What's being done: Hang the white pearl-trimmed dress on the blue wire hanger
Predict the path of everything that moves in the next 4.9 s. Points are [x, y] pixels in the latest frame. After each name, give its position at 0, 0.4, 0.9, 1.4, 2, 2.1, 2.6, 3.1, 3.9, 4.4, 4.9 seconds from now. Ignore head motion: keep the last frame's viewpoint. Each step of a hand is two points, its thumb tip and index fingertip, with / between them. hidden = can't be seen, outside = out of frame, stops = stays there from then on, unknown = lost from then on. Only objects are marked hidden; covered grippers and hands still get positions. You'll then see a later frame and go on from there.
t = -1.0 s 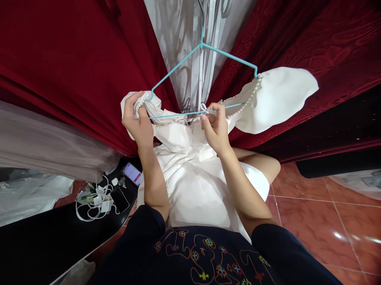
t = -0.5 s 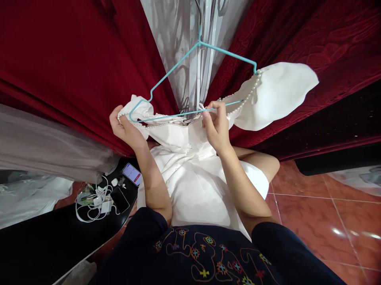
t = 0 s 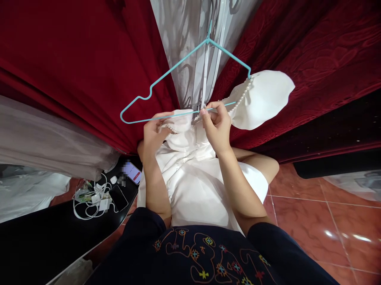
blue wire hanger: [202, 77] [204, 78] [201, 77] [202, 78] [205, 75] [205, 75] [210, 75] [215, 76] [216, 75] [216, 76] [210, 78]
left hand: [175, 125]/[172, 115] [172, 113]/[175, 112] [166, 112]/[168, 112] [166, 113]/[169, 113] [173, 111]/[173, 110] [173, 110]/[173, 110] [177, 113]/[175, 112] [154, 120]/[151, 122] [174, 94]/[165, 89] [179, 110]/[183, 113] [165, 112]/[173, 117]
right hand: [202, 110]/[207, 112] [205, 113]/[208, 113] [238, 90]/[246, 79] [270, 69]/[274, 68] [227, 122]/[222, 119] [218, 120]/[217, 108] [215, 114]/[210, 109] [222, 112]/[216, 110] [221, 112]/[216, 110] [220, 112]/[215, 110] [223, 125]/[229, 113]

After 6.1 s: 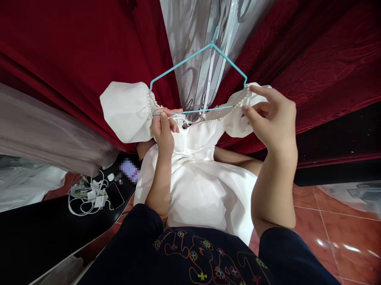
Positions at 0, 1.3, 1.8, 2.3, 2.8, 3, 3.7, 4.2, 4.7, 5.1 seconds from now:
blue wire hanger: [207, 79] [212, 82] [211, 82] [206, 81] [207, 81] [206, 79] [206, 81] [209, 81] [215, 81] [216, 80]
left hand: [164, 110]/[169, 118] [157, 107]/[150, 90] [127, 103]/[127, 95] [170, 119]/[167, 114] [171, 113]/[169, 114] [171, 112]/[169, 113] [168, 113]/[166, 113] [172, 114]/[170, 113] [174, 117]/[173, 116] [176, 118]/[174, 116]
right hand: [242, 108]/[246, 90] [215, 114]/[216, 116] [215, 114]/[215, 115] [209, 113]/[210, 115] [212, 117]/[211, 116] [259, 101]/[259, 103] [275, 84]/[271, 86] [236, 125]/[237, 122] [210, 120]/[212, 112] [219, 118]/[217, 114]

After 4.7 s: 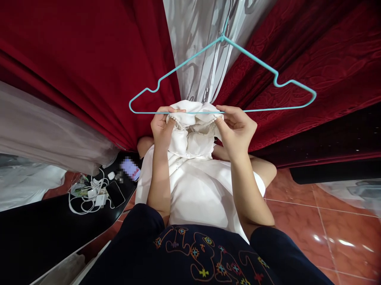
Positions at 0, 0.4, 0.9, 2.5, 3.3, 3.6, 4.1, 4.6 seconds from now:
blue wire hanger: [220, 77] [221, 76] [226, 75] [223, 77] [219, 76] [215, 76] [214, 77] [212, 78]
left hand: [176, 115]/[175, 113] [179, 115]/[176, 113] [155, 116]/[150, 116] [174, 104]/[177, 112] [169, 103]/[171, 113] [169, 106]/[171, 113] [167, 106]/[169, 111] [168, 105]/[169, 110]
right hand: [214, 118]/[216, 110] [223, 115]/[221, 111] [228, 113]/[226, 111] [227, 123]/[229, 112] [297, 80]/[307, 86] [274, 82]/[282, 86] [251, 89]/[261, 93] [221, 111]/[218, 110]

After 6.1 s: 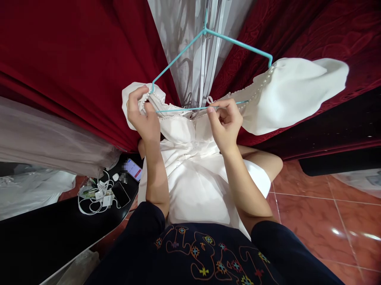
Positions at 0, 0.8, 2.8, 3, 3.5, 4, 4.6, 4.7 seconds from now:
blue wire hanger: [207, 71] [202, 73] [192, 73] [196, 72] [206, 70] [214, 69] stops
white pearl-trimmed dress: [199, 158] [197, 161] [189, 162] [196, 162] [196, 164] [194, 164] stops
left hand: [147, 100]/[147, 92] [126, 119]/[124, 114] [164, 117]/[169, 116] [166, 117]/[171, 116] [172, 114]/[175, 115] [152, 118]/[149, 117] [137, 97]/[135, 97] [136, 100]/[137, 97]

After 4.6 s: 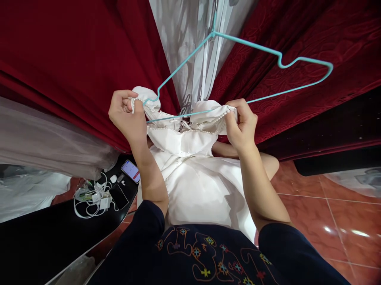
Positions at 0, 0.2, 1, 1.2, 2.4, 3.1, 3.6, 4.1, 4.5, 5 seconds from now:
blue wire hanger: [220, 71] [219, 72] [219, 72] [218, 71] [210, 75] [201, 74] [206, 74] [208, 74] [209, 74] [211, 73]
left hand: [139, 97]/[137, 98] [137, 100]/[139, 98] [170, 101]/[168, 95] [173, 105]/[180, 114] [153, 104]/[163, 116] [149, 102]/[160, 115] [155, 105]/[164, 116] [181, 121]/[189, 128] [162, 111]/[148, 101] [121, 104]/[126, 95]
right hand: [227, 111]/[221, 113] [226, 111]/[221, 112] [222, 113]/[218, 113] [220, 114]/[218, 113] [335, 82]/[336, 102] [236, 89]/[251, 95] [206, 114]/[205, 114] [208, 111]/[212, 114] [208, 113]/[214, 116] [211, 111]/[218, 115]

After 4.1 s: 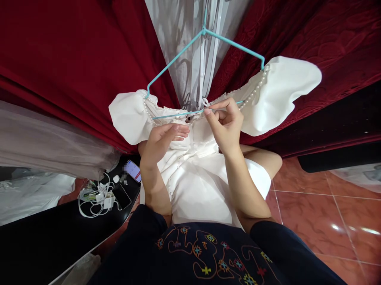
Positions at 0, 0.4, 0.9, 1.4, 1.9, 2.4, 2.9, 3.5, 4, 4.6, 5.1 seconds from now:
blue wire hanger: [205, 73] [206, 72] [208, 71] [202, 72] [197, 69] [197, 72] [197, 73] [210, 72] [211, 69] [211, 70] [216, 68]
left hand: [180, 120]/[188, 127] [160, 111]/[146, 101] [121, 105]/[125, 96] [161, 120]/[155, 112] [157, 110]/[154, 114] [154, 111]/[151, 116] [154, 112]/[150, 117] [155, 113]/[151, 114] [157, 111]/[154, 115] [164, 115]/[160, 116] [133, 125]/[132, 122]
right hand: [206, 110]/[211, 112] [206, 111]/[212, 114] [210, 109]/[217, 113] [202, 108]/[210, 113] [218, 102]/[230, 93] [259, 78]/[261, 74] [289, 62]/[280, 68] [278, 104]/[282, 106] [238, 109]/[238, 105] [218, 110]/[214, 110] [222, 107]/[219, 107]

